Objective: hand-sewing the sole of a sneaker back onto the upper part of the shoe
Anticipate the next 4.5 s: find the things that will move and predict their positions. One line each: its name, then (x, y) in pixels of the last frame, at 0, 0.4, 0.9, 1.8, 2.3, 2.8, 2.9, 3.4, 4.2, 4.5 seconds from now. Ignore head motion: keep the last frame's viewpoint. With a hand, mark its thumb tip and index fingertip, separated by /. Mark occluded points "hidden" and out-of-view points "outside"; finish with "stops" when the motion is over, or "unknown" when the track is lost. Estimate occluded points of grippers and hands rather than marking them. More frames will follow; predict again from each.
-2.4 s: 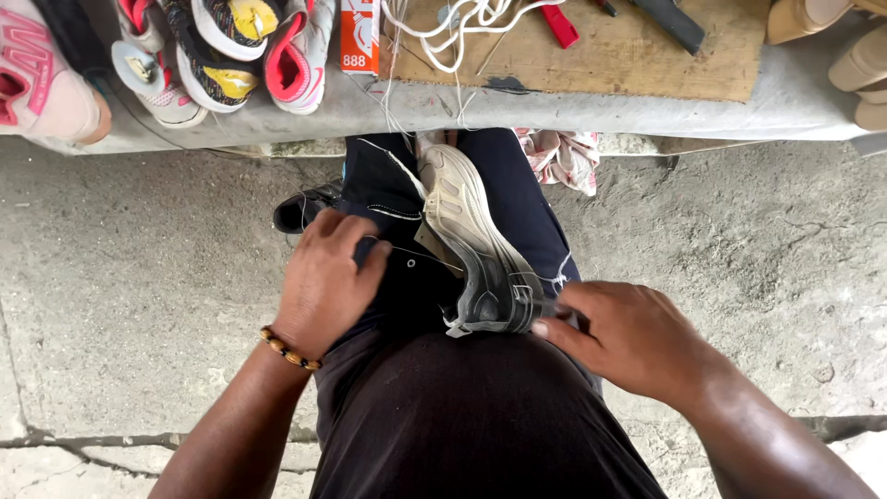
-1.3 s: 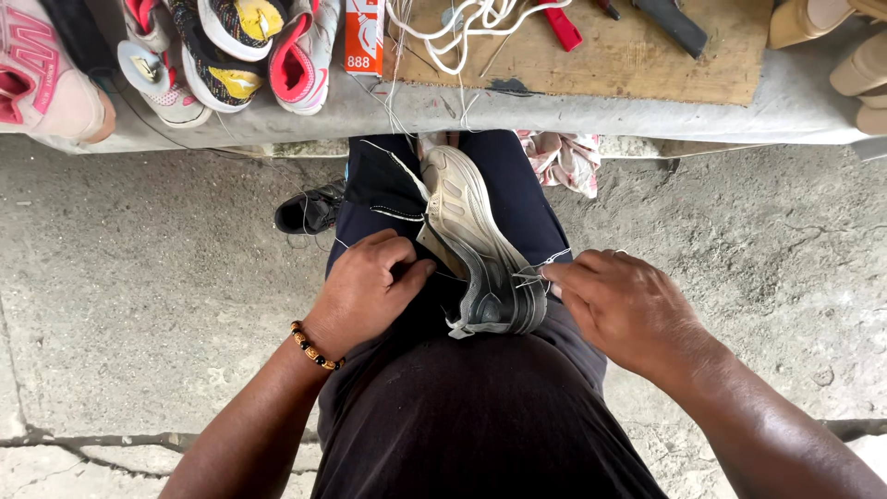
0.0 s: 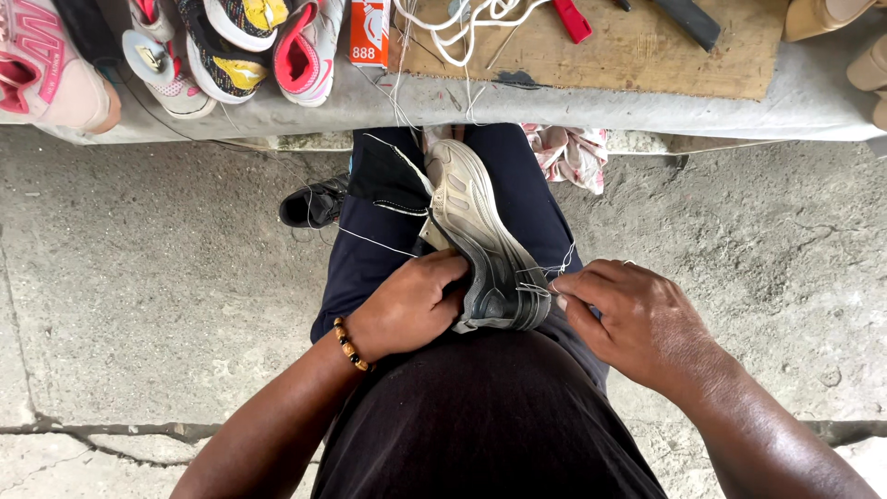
stitching awl with dark handle: (560, 294) (562, 294) (563, 295) (564, 296) (565, 298) (556, 278) (555, 277) (559, 282) (593, 296) (606, 304)
left hand: (463, 292)/(470, 288) (471, 287)/(467, 284) (471, 286)/(470, 283) (472, 286)/(470, 284) (474, 283)/(470, 283) (476, 279)/(465, 283) (471, 279)/(457, 286) (471, 279)/(459, 285) (465, 286)/(451, 284) (452, 281)/(435, 282)
right hand: (564, 294)/(553, 288) (562, 295)/(548, 290) (562, 295)/(549, 288) (560, 295)/(548, 289) (565, 297)/(553, 293) (568, 283)/(553, 276) (571, 279)/(556, 274) (559, 279)/(545, 282) (593, 303)/(572, 317) (577, 302)/(564, 266)

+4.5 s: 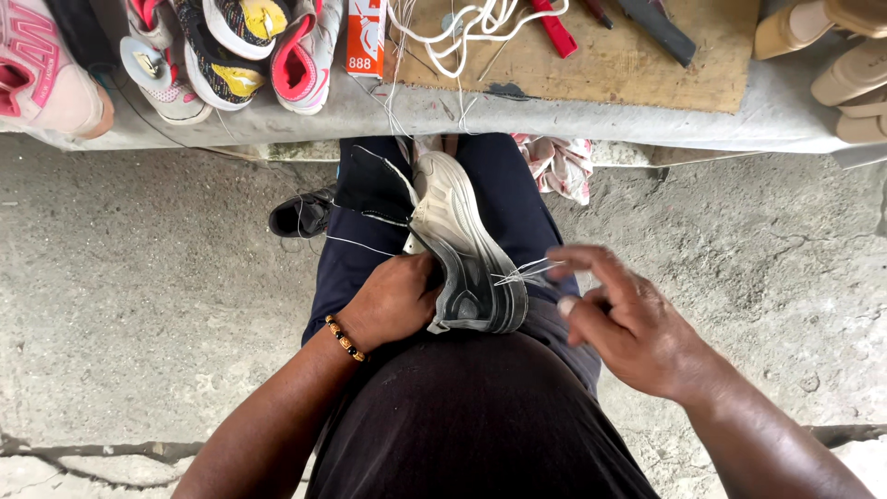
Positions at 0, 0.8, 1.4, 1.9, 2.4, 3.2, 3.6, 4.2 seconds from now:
grey and white sneaker: (466, 245) (459, 261) (459, 258) (459, 260) (452, 264) stops
stitching awl with dark handle: (596, 302) (869, 298) (553, 285) (543, 271) (546, 287) (523, 277) (564, 269) (565, 300)
white sewing thread: (529, 272) (620, 254) (515, 283) (508, 273) (496, 280) (499, 284) (498, 276) (508, 287)
left hand: (445, 284)/(428, 285) (442, 281)/(435, 280) (444, 288)/(430, 290) (420, 286)/(412, 282) (410, 285)/(418, 272) (391, 260)/(365, 283) (396, 259)/(394, 263) (468, 290)/(478, 256)
right hand: (568, 300)/(555, 266) outside (543, 299)/(521, 260) (533, 280)/(511, 237) (510, 299)/(516, 261) (487, 297)/(530, 298) (528, 268)/(529, 275) (528, 300)/(521, 300)

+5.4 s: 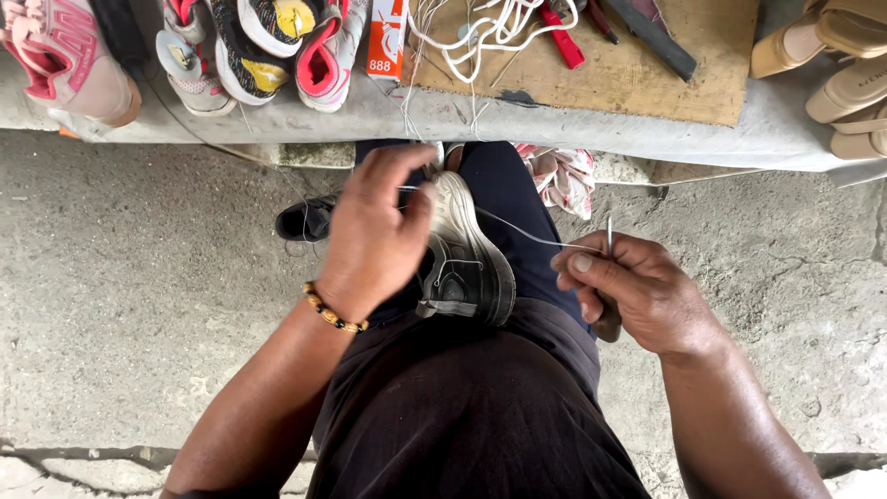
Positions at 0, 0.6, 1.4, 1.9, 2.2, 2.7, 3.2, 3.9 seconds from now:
grey and white sneaker: (464, 252) (464, 252) (467, 251) (484, 260) (490, 257) (485, 252) (481, 255) (471, 251)
stitching awl with dark handle: (608, 288) (609, 286) (568, 259) (587, 329) (581, 333) (576, 334) (553, 317) (522, 308)
white sewing thread: (527, 233) (517, 218) (556, 281) stops
left hand: (423, 185)/(436, 149) (443, 176)/(462, 151) (486, 309)/(450, 294) (512, 312)/(503, 309) (507, 306)/(495, 312) (506, 305)/(481, 315) (500, 321)/(502, 328) (495, 322)/(478, 330)
right hand: (576, 258)/(560, 261) (576, 257)/(559, 267) (558, 271)/(539, 262) (582, 333)/(566, 296) (577, 343)/(558, 307) (582, 343)/(552, 312) (586, 341)/(549, 314) (551, 327)/(520, 312)

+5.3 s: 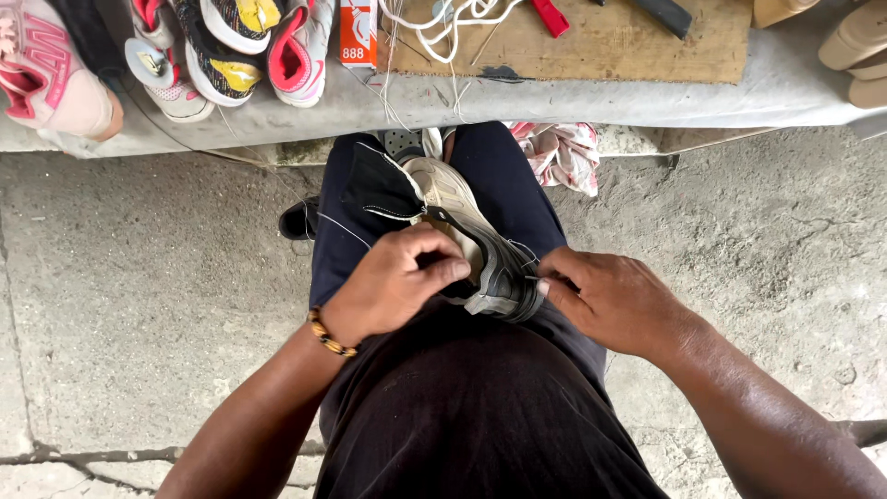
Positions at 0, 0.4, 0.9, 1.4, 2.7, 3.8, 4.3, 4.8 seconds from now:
stitching awl with dark handle: (549, 281) (550, 288) (580, 312) (555, 282) (621, 316) (689, 291) (597, 283) (815, 257)
white sewing thread: (521, 252) (526, 257) (547, 269) (532, 267) (554, 287) (707, 259) (649, 173) (606, 238)
left hand: (469, 265)/(468, 263) (492, 279)/(502, 282) (478, 281)/(484, 278) (348, 202)/(335, 215) (504, 282)/(507, 250) (569, 270)/(570, 276) (642, 199)/(648, 177) (443, 240)/(452, 239)
right hand: (548, 283)/(545, 277) (535, 293)/(546, 280) (575, 308)/(560, 315) (514, 300)/(547, 293) (616, 290)/(585, 298) (625, 280)/(620, 260) (551, 289)/(555, 242) outside

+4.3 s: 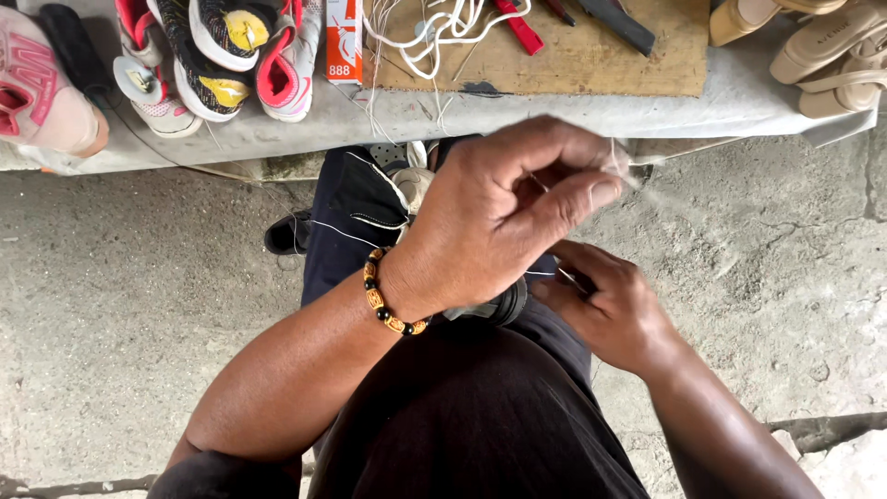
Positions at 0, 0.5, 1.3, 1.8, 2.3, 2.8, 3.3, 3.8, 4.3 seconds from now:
grey and white sneaker: (492, 305) (492, 305) (452, 243) (454, 240) (459, 240) (456, 235) (464, 246) (461, 246) (451, 248)
stitching awl with dark handle: (579, 281) (774, 249) (635, 234) (546, 273) (542, 285) (574, 281) (567, 309) (564, 315) (533, 308)
white sewing thread: (621, 173) (586, 239) (528, 259) (506, 270) (514, 279) (521, 268) (537, 268) stops
left hand: (614, 195)/(618, 174) (432, 243)/(440, 242) (441, 276)/(441, 268) (420, 280)/(403, 304) (450, 281)/(431, 275) (450, 267)/(431, 265) (491, 288)/(477, 301) (487, 291)/(469, 304) (484, 309)/(480, 320)
right hand: (537, 289)/(538, 243) (864, 295)/(836, 233) (616, 222)/(615, 228) (528, 277)/(530, 281) (499, 300)/(534, 285) (544, 258)/(544, 253) (579, 316)/(551, 286) (578, 329)/(553, 302) (571, 322)/(534, 305)

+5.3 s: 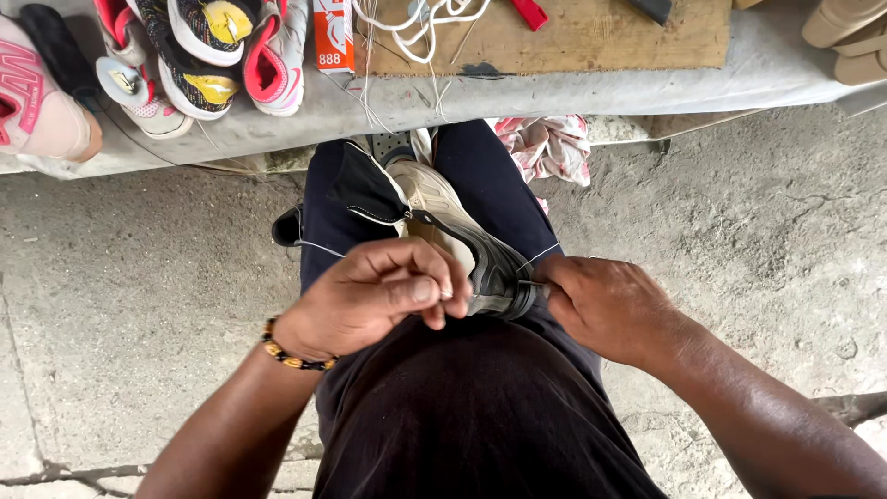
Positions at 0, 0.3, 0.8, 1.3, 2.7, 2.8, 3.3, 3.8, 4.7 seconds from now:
stitching awl with dark handle: (541, 286) (545, 288) (549, 285) (554, 267) (622, 249) (582, 250) (584, 240) (572, 235) (569, 239)
white sewing thread: (538, 256) (539, 256) (540, 254) (451, 251) (572, 227) (565, 231) (544, 220) (544, 223) (549, 229)
left hand: (441, 288)/(450, 291) (462, 273)/(468, 261) (459, 273)/(466, 268) (428, 259)/(438, 251) (479, 239)/(488, 225) (483, 237)/(491, 222) (380, 218)/(378, 176) (473, 248)/(486, 227) (475, 249)/(484, 230)
right hand: (548, 287)/(551, 287) (534, 293)/(543, 282) (538, 289)/(543, 280) (537, 274)/(555, 261) (607, 226)/(605, 243) (530, 274)/(564, 257) (571, 245)/(561, 238) (572, 233)/(552, 230) (580, 240)/(567, 235)

